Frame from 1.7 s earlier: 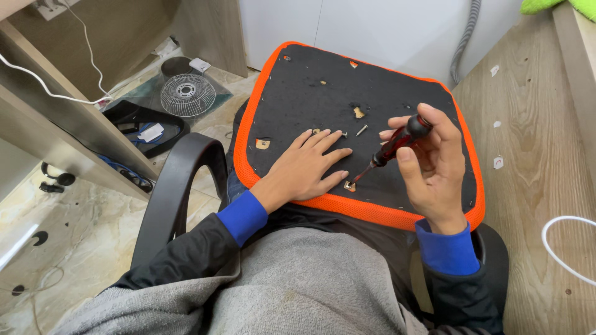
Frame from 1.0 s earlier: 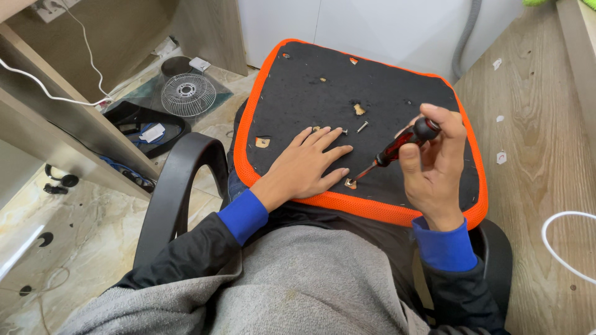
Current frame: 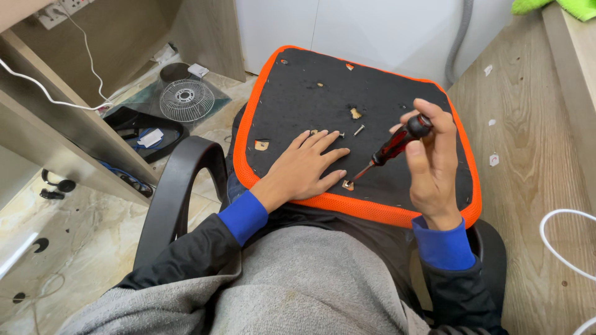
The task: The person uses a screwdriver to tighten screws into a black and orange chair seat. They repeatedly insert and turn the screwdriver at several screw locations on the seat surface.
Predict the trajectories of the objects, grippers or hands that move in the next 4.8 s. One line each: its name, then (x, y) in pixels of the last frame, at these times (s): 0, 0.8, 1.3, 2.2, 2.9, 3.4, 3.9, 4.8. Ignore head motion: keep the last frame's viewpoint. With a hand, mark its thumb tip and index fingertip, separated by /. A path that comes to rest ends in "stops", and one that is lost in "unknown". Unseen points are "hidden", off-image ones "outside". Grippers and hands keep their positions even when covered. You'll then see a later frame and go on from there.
left hand: (342, 175)/(345, 152) (343, 175)/(345, 152) (343, 176)/(345, 152) (342, 175)/(346, 152) (341, 176)/(345, 152) (341, 175)/(345, 152) (341, 176)/(344, 153) (311, 142)/(293, 113)
right hand: (406, 145)/(419, 107) (393, 144)/(418, 110) (390, 147)/(417, 110) (393, 147)/(418, 110) (398, 147)/(418, 112) (398, 144)/(416, 106) (389, 147)/(409, 113) (404, 144)/(416, 106)

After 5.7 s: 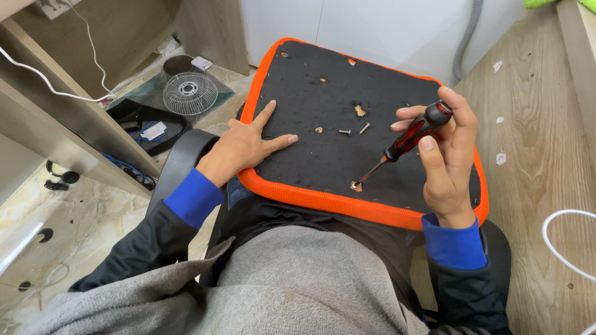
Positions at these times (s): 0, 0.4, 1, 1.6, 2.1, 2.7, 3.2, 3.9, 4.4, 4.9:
red and black screwdriver: (411, 136) (419, 132) (403, 144) (399, 143) (399, 146) (393, 143) (397, 141) (399, 144) (396, 146) (393, 148)
left hand: (294, 142)/(270, 103) (294, 138)/(269, 100) (299, 140)/(269, 102) (307, 137)/(281, 105) (320, 144)/(312, 104) (344, 153)/(343, 119) (344, 155)/(342, 124) (344, 154)/(351, 130) (344, 155)/(345, 133) (343, 178)/(359, 164)
right hand: (425, 139)/(443, 97) (433, 135)/(456, 91) (395, 149)/(422, 114) (403, 147)/(421, 107) (394, 146)/(415, 108) (408, 145)/(413, 112) (408, 145)/(418, 107) (390, 144)/(413, 114) (390, 144)/(410, 112) (384, 147)/(404, 112)

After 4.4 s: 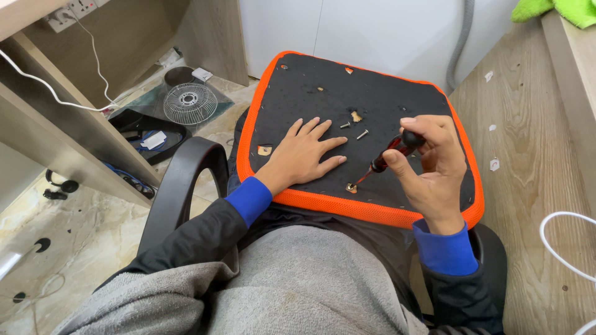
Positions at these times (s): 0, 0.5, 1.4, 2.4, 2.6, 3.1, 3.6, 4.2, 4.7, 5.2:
left hand: (342, 161)/(343, 140) (342, 183)/(357, 170) (355, 193)/(354, 186) (342, 182)/(369, 155) (350, 166)/(352, 126) (353, 172)/(344, 143) stops

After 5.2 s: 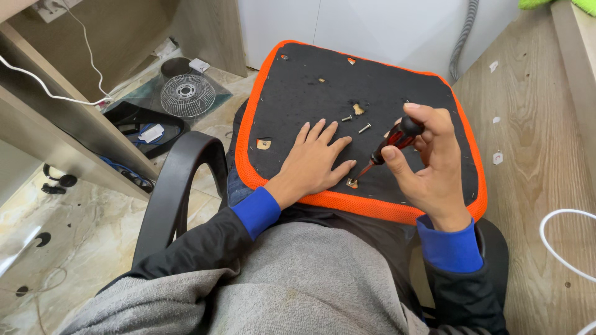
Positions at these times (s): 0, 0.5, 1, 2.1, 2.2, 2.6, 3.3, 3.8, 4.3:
right hand: (382, 148)/(407, 103) (404, 142)/(418, 103) (405, 142)/(419, 102) (392, 143)/(416, 105) (405, 139)/(416, 102) (401, 138)/(417, 101) (395, 141)/(414, 106) (396, 139)/(416, 100) (387, 143)/(416, 105)

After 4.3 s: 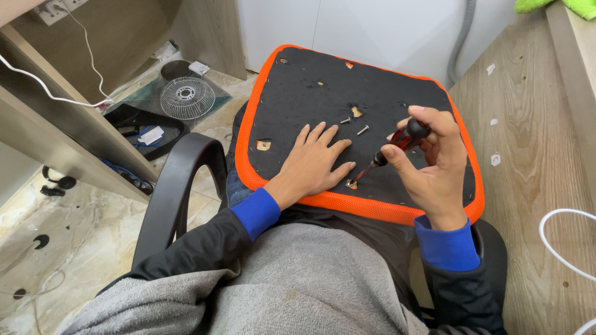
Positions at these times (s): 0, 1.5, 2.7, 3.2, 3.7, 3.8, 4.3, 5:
right hand: (386, 145)/(414, 108) (398, 150)/(401, 113) (400, 140)/(415, 102) (407, 144)/(415, 107) (404, 141)/(420, 101) (402, 140)/(418, 100) (401, 143)/(415, 106) (390, 148)/(407, 110)

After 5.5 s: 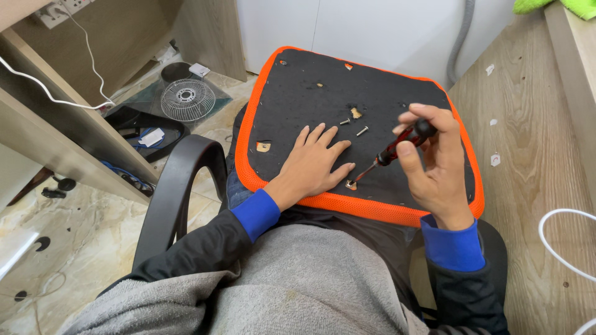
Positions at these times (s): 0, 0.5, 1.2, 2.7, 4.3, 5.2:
right hand: (402, 142)/(416, 106) (405, 146)/(417, 110) (394, 147)/(411, 116) (398, 150)/(414, 110) (405, 139)/(419, 105) (388, 147)/(411, 114)

